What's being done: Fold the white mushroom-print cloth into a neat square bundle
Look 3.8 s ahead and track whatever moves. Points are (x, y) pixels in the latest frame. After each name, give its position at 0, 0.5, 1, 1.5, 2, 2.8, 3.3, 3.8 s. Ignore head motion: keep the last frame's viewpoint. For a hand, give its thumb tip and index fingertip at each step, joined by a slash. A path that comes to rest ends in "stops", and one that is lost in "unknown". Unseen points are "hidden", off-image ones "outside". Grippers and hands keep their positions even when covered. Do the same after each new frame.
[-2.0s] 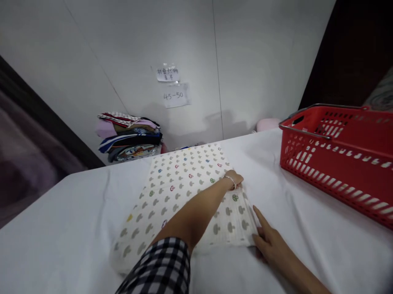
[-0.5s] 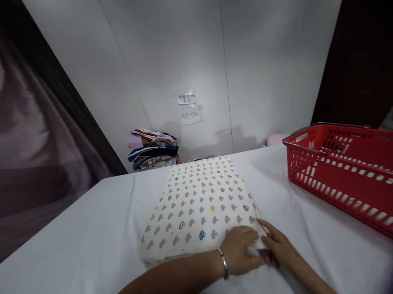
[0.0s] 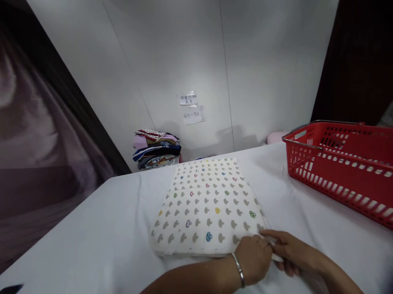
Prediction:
white mushroom-print cloth: (208, 201) (209, 201) (206, 201) (207, 200) (212, 202) (209, 209) (206, 211) (208, 220)
left hand: (269, 258)/(268, 253) (226, 228)/(225, 214) (217, 236)/(219, 216) (218, 238)/(219, 217) (220, 238)/(219, 216) (157, 268)/(163, 248) (154, 256)/(165, 243) (157, 286)/(166, 270)
right hand: (270, 246)/(260, 231) (258, 192)/(254, 190) (237, 168)/(238, 169) (237, 165)/(239, 165) (232, 186)/(231, 179) unknown

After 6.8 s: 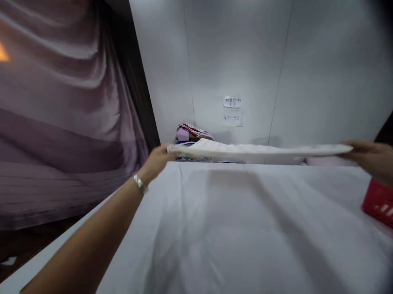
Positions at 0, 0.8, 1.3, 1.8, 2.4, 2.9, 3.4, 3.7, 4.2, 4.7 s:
white mushroom-print cloth: (255, 150) (245, 225) (245, 203) (242, 200) (240, 201) (236, 199) stops
left hand: (181, 153)/(180, 152) (182, 241)/(181, 245) unknown
right hand: (332, 149)/(330, 149) (350, 272)/(343, 263) (283, 187)/(283, 190) (276, 181)/(279, 184) (275, 182)/(278, 185) (252, 182)/(248, 179) (244, 183)/(246, 182) (244, 181)/(245, 179) (244, 182)/(244, 177) (263, 185)/(266, 179)

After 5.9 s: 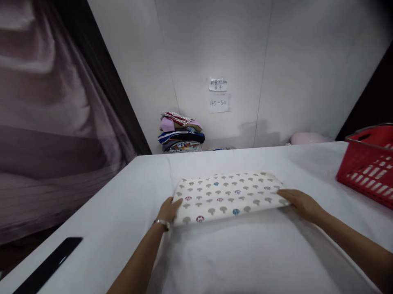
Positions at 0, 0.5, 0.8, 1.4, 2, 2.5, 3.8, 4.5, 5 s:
white mushroom-print cloth: (228, 197) (234, 209) (240, 207) (240, 204) (238, 206) (234, 204) (234, 205) stops
right hand: (288, 203)/(277, 194) (232, 208)/(229, 191) (224, 215)/(222, 201) (224, 215)/(221, 201) (209, 188)/(205, 187) (197, 191)/(197, 190) (193, 189)/(196, 189) (209, 184)/(214, 186) (216, 182)/(220, 183)

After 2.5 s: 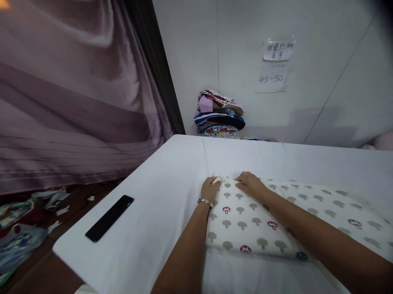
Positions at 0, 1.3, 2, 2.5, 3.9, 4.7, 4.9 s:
white mushroom-print cloth: (289, 216) (289, 216) (288, 218) (284, 218) (273, 215) stops
right hand: (237, 184)/(236, 183) (233, 181)/(235, 182) (252, 179)/(257, 182) (262, 179)/(265, 181) (338, 184)/(334, 184) (321, 189)/(312, 181) (336, 186)/(327, 181)

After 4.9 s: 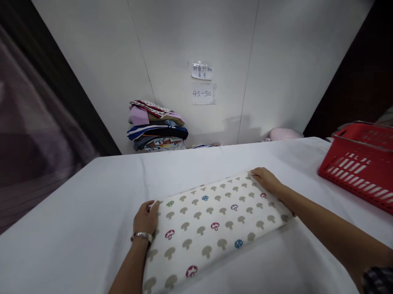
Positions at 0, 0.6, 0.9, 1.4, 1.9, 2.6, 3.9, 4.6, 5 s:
white mushroom-print cloth: (220, 220) (220, 220) (221, 220) (223, 221) (224, 222) (224, 221) (241, 216) (260, 204) (270, 211)
left hand: (158, 202)/(155, 203) (158, 202)/(155, 203) (159, 202)/(156, 203) (158, 202)/(155, 203) (158, 203)/(155, 203) (158, 203)/(155, 203) (189, 249)/(184, 247) (208, 225)/(200, 223) (244, 260)/(231, 248)
right hand: (253, 176)/(249, 173) (250, 172)/(247, 172) (251, 172)/(248, 172) (224, 199)/(219, 185) (216, 202)/(215, 188) (212, 204)/(213, 189) unknown

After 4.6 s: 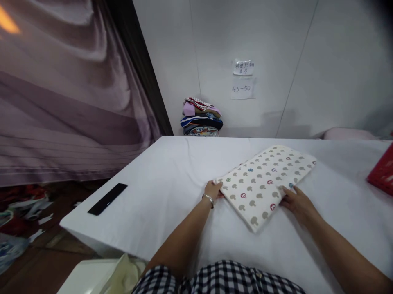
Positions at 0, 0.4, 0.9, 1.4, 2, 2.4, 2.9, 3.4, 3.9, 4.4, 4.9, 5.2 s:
white mushroom-print cloth: (267, 180) (275, 186) (276, 191) (274, 191) (273, 189) (273, 188) (272, 189) (272, 190) (274, 199) stops
left hand: (223, 182)/(218, 181) (242, 204)/(236, 200) (233, 206)/(229, 209) (243, 197)/(238, 197) (245, 198)/(242, 197) (240, 195)/(237, 194) (243, 198)/(243, 195) (238, 196)/(238, 192) (242, 200)/(245, 198) (244, 199)/(246, 199) (240, 193)/(239, 193) (242, 195)/(241, 195)
right hand: (281, 188)/(291, 182) (297, 194)/(304, 185) (298, 224)/(302, 210) (247, 209)/(246, 196) (249, 210)/(247, 197) (248, 210)/(247, 198) (249, 210)/(247, 198) (253, 205)/(249, 196) (254, 180)/(245, 175) (255, 181)/(248, 181) stops

